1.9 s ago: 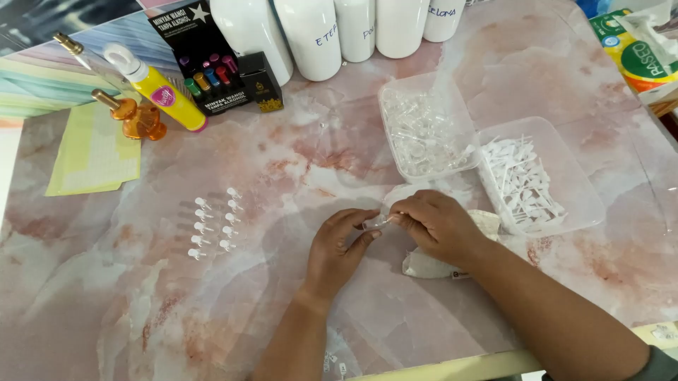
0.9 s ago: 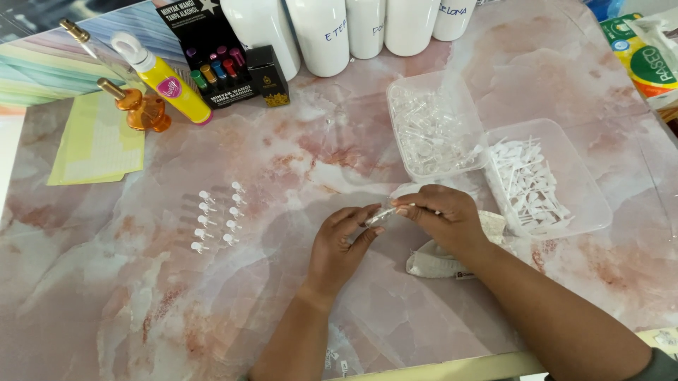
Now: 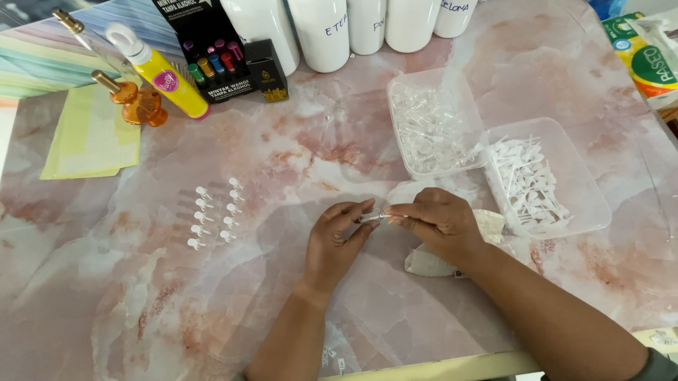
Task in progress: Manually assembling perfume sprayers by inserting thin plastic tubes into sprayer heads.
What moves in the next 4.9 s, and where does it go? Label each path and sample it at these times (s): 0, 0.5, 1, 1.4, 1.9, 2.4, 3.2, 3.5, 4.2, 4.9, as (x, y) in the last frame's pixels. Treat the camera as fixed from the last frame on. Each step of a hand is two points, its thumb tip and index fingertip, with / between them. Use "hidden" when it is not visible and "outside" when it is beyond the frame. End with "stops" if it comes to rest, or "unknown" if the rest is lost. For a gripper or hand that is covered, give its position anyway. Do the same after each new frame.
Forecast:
white cotton swab: (383, 216) (387, 211) (393, 216) (389, 211) (396, 210) (386, 219) (384, 217) (385, 215) (384, 212) (385, 222)
left hand: (373, 221)/(373, 199) (381, 226)/(375, 201) (382, 227)/(379, 204) (383, 227)/(381, 206) (385, 228)/(386, 209) (357, 215)/(373, 232) (355, 214)/(368, 241) (356, 213)/(369, 239) (357, 212)/(372, 233) (353, 209)/(369, 237)
right hand: (397, 217)/(391, 207) (398, 212)/(396, 200) (400, 207)/(394, 205) (403, 205)/(403, 201) (403, 194)/(394, 202) (399, 213)/(388, 208) (392, 208)/(387, 209) (395, 209)/(390, 206) (395, 207)/(387, 208) (394, 216)/(390, 219)

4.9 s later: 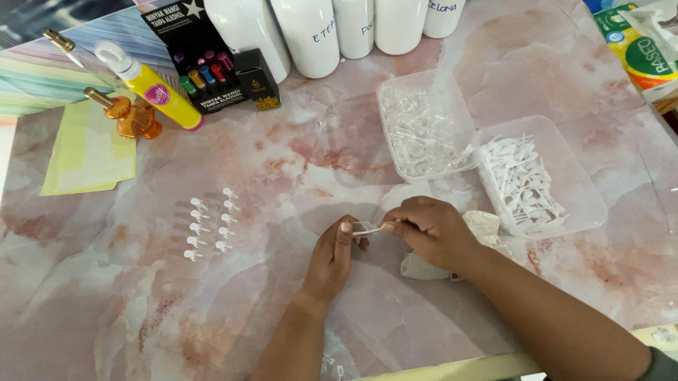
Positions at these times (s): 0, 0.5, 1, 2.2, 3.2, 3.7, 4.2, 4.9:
white cotton swab: (376, 230) (382, 215) (388, 214) (381, 212) (389, 209) (384, 219) (395, 212) (387, 224)
left hand: (344, 218)/(362, 245) (367, 227)/(363, 206) (372, 228)/(368, 208) (367, 225)/(355, 212) (374, 230)/(362, 214) (373, 230)/(368, 214) (378, 236)/(374, 215) (375, 238)/(371, 224)
right hand: (385, 223)/(381, 227) (392, 211)/(386, 206) (396, 199)/(388, 213) (388, 198)/(384, 207) (401, 195)/(397, 203) (391, 206)/(386, 212) (406, 186)/(395, 201) (401, 225)/(390, 219)

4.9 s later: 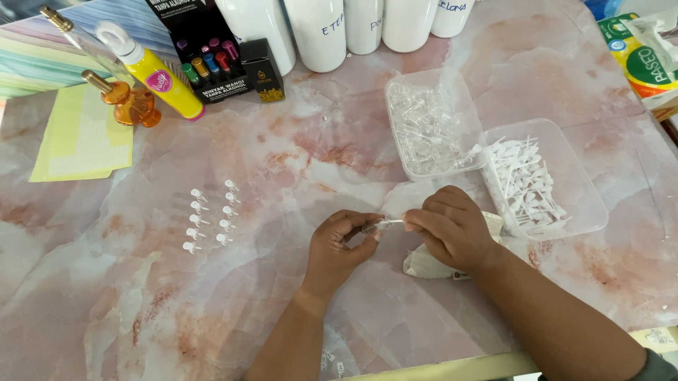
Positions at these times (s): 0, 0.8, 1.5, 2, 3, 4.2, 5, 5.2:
small clear glass vial: (371, 228) (368, 218) (370, 218) (369, 216) (374, 216) (366, 215) stops
white cotton swab: (397, 221) (390, 213) (387, 213) (387, 212) (390, 209) (381, 210) (384, 213) (384, 218)
left hand: (383, 235)/(379, 220) (367, 220)/(370, 210) (364, 219)/(369, 216) (359, 217)/(366, 215) (380, 226)/(375, 209) (377, 225)/(370, 205) stops
right hand: (412, 222)/(401, 216) (400, 209)/(389, 204) (395, 207)/(387, 212) (391, 211)/(394, 210) (402, 209)/(399, 198) (402, 210)/(390, 206) (405, 212)/(392, 202) (404, 214)/(389, 207)

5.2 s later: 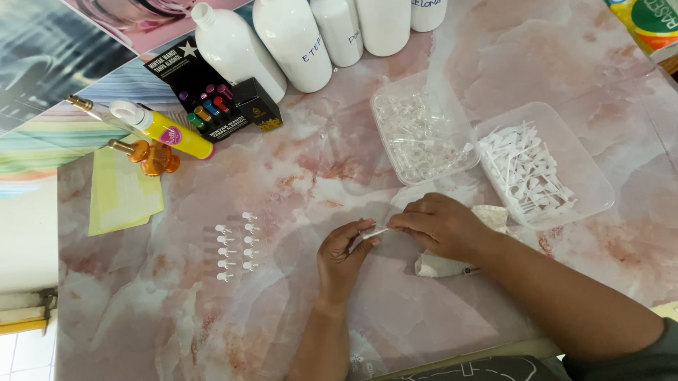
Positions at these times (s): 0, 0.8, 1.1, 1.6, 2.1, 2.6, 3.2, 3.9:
small clear glass vial: (369, 232) (368, 227) (374, 234) (371, 228) (362, 225) stops
white cotton swab: (381, 231) (383, 224) (387, 230) (385, 225) (386, 219) (394, 208) (388, 215) (400, 204)
left hand: (379, 237)/(369, 221) (379, 236)/(370, 219) (386, 243)/(378, 222) (376, 236)/(371, 221) (368, 232)/(360, 216) stops
right hand: (400, 224)/(384, 220) (401, 227)/(387, 222) (406, 220)/(391, 218) (407, 222)/(393, 222) (401, 209)/(395, 220) (407, 203)/(401, 211) (414, 215)/(396, 210) (419, 203)/(408, 194)

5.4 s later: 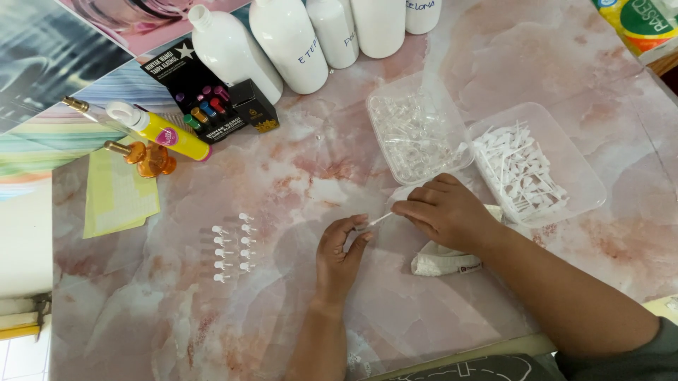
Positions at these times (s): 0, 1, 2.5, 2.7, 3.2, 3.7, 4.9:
left hand: (368, 232)/(364, 216) (375, 236)/(367, 221) (382, 242)/(370, 222) (379, 240)/(368, 222) (376, 233)/(372, 222) (369, 229)/(358, 214) (376, 232)/(368, 221)
right hand: (404, 211)/(394, 208) (393, 225)/(386, 216) (396, 229)/(389, 220) (395, 222)/(381, 220) (399, 213)/(395, 215) (394, 226)/(384, 212) (393, 222)/(387, 224)

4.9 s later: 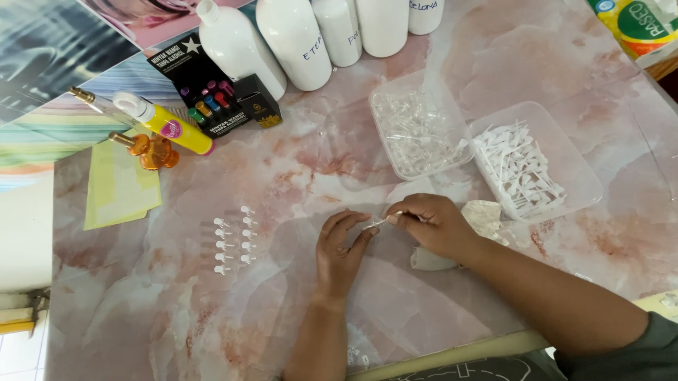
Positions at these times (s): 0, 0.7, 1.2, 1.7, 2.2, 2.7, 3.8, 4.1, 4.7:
white cotton swab: (385, 220) (383, 220) (381, 224) (381, 221) (383, 223) (386, 215) (390, 209) (395, 202) (383, 214)
right hand: (391, 216)/(384, 218) (390, 221)/(379, 217) (388, 224)/(378, 219) (389, 219)/(379, 217) (384, 223)/(375, 219) (389, 211)/(387, 214) (397, 200)/(388, 200) (405, 197)/(399, 195) (396, 212)/(387, 206)

